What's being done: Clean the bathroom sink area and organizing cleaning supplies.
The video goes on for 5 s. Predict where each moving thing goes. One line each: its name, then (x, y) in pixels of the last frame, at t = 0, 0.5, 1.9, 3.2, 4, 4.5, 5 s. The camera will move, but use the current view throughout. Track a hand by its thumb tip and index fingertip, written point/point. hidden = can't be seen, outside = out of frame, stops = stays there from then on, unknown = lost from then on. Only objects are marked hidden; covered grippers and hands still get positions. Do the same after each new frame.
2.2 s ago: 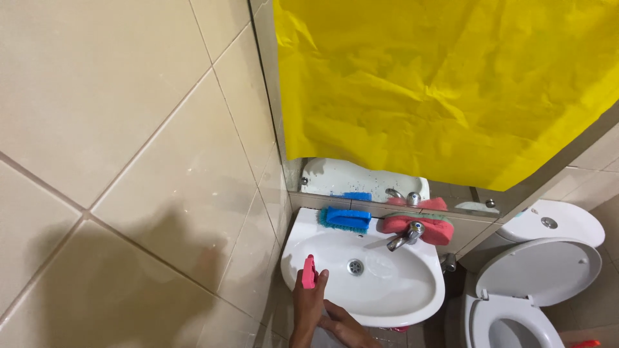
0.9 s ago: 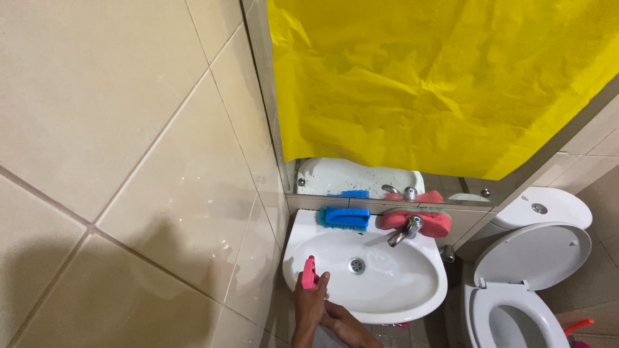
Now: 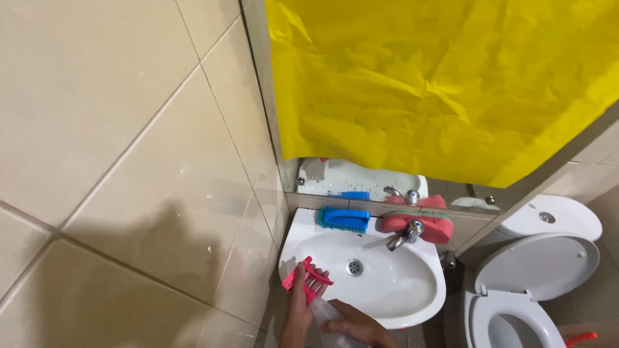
clear spray bottle with pink trigger: (319, 305) (330, 294) (335, 288) (317, 244) (303, 216) (301, 207) (301, 204)
left hand: (298, 265)/(313, 269) (298, 260)/(312, 256) (304, 263)/(312, 258) (326, 217)/(319, 206) (301, 187)/(292, 187) (297, 192)/(292, 184) (292, 191)/(285, 174)
right hand: (326, 329)/(324, 308) (337, 321)/(337, 281) (361, 311)/(351, 278) (331, 226)/(329, 214) (312, 194)/(309, 187) (308, 194)/(310, 182) (308, 213)/(321, 184)

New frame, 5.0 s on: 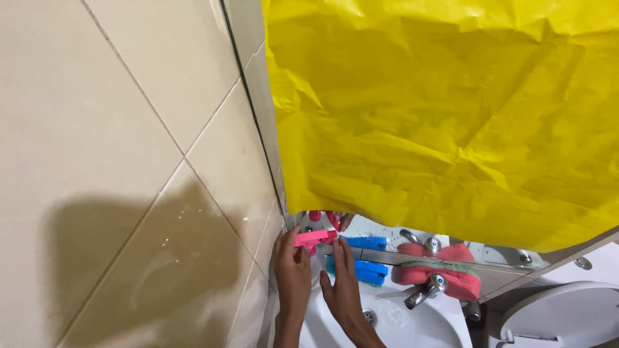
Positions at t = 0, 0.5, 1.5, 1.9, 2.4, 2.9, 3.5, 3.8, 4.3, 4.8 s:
blue scrub brush: (363, 271) (363, 271) (360, 272) (346, 284) (333, 301) (322, 316) (329, 328) (345, 337) outside outside
left hand: (304, 247)/(296, 228) (314, 271)/(303, 255) (360, 291)/(364, 265) (344, 303)/(351, 284) (334, 325)/(341, 305) (323, 335)/(329, 316) (319, 332)/(317, 313) (339, 338)/(332, 329) outside outside/(388, 345)
right hand: (322, 272)/(337, 239) (317, 291)/(316, 263) (376, 281)/(370, 266) (357, 311)/(356, 286) (339, 327)/(339, 304) (346, 334)/(331, 312) (339, 337)/(328, 313) (352, 341)/(340, 324) outside/(379, 341) outside/(401, 335)

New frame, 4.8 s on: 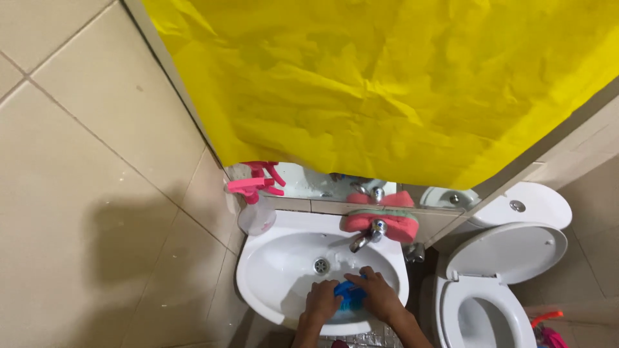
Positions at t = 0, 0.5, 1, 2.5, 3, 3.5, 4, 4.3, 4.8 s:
blue scrub brush: (348, 294) (325, 295) (350, 293) (323, 309) (296, 319) (327, 324) (385, 321) (408, 305) (411, 303)
left hand: (341, 299)/(338, 286) (310, 296)/(316, 277) (341, 305)/(338, 280) (312, 323)/(313, 297) (283, 331)/(287, 309) (314, 338)/(315, 306) (371, 332)/(369, 308) (394, 322)/(391, 295) (399, 317)/(396, 294)
right hand: (368, 300)/(347, 276) (335, 306)/(321, 275) (362, 305)/(343, 278) (335, 329)/(318, 295) (308, 341)/(292, 305) (339, 341)/(322, 317) (399, 338)/(384, 313) (414, 319)/(403, 297) (421, 320)/(410, 295)

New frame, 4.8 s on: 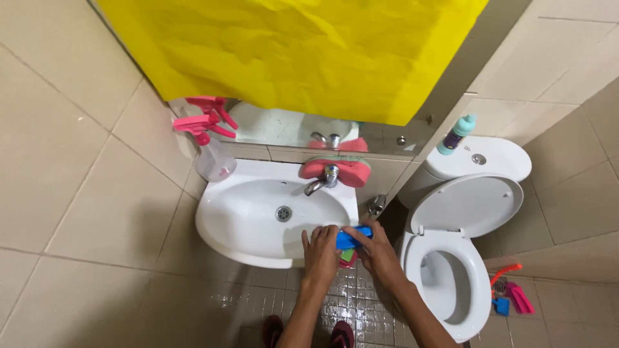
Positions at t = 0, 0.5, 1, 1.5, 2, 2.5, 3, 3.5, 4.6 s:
blue scrub brush: (349, 238) (311, 252) (254, 254) (233, 250) (258, 257) (315, 255) (348, 241) (345, 240) (241, 250)
left hand: (340, 252)/(337, 231) (302, 267)/(302, 242) (245, 266)/(246, 244) (224, 260)/(229, 241) (245, 266)/(252, 247) (301, 267)/(308, 246) (332, 250)/(336, 233) (329, 251)/(334, 233) (229, 259)/(233, 237)
right hand: (358, 252)/(346, 228) (316, 265)/(302, 242) (260, 264)/(247, 245) (238, 260)/(226, 241) (259, 267)/(250, 245) (320, 273)/(310, 242) (353, 257)/(344, 227) (350, 256)/(341, 227) (247, 262)/(232, 237)

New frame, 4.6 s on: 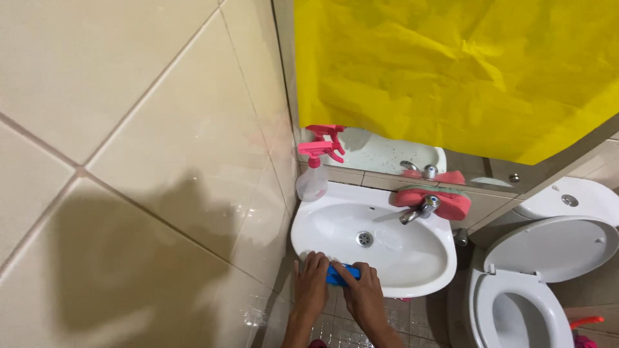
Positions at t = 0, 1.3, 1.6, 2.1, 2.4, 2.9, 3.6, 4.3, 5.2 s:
blue scrub brush: (338, 275) (357, 286) (390, 286) (433, 283) (441, 281) (402, 289) (340, 277) (390, 286) (452, 275)
left hand: (321, 282)/(327, 260) (340, 292)/(346, 271) (371, 303)/(379, 267) (411, 298)/(425, 260) (426, 304)/(431, 261) (384, 306)/(394, 272) (327, 296)/(337, 262) (374, 305)/(383, 271) (438, 293)/(439, 260)
right hand: (346, 288)/(334, 261) (365, 303)/(355, 269) (396, 304)/(389, 271) (440, 301)/(438, 267) (449, 299)/(448, 266) (409, 308)/(401, 271) (358, 295)/(346, 261) (404, 303)/(392, 269) (461, 288)/(458, 257)

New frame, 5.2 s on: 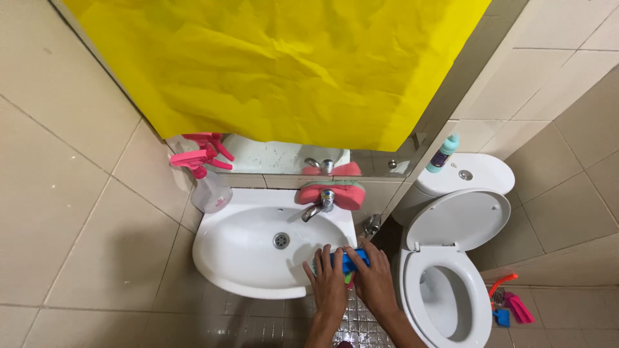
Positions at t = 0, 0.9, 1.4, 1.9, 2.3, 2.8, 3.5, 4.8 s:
blue scrub brush: (349, 262) (272, 287) (232, 289) (233, 296) (229, 299) (251, 307) (304, 311) (306, 306)
left hand: (342, 282)/(339, 250) (263, 307)/(266, 276) (222, 307)/(226, 276) (221, 310)/(228, 281) (217, 314)/(218, 281) (242, 320)/(243, 290) (301, 327)/(291, 287) (300, 315)/(289, 283)
right hand: (357, 273)/(347, 245) (284, 303)/(267, 274) (246, 301)/(226, 276) (242, 310)/(229, 286) (229, 321)/(228, 305) (250, 335)/(251, 322) (311, 338)/(310, 327) (312, 331)/(309, 320)

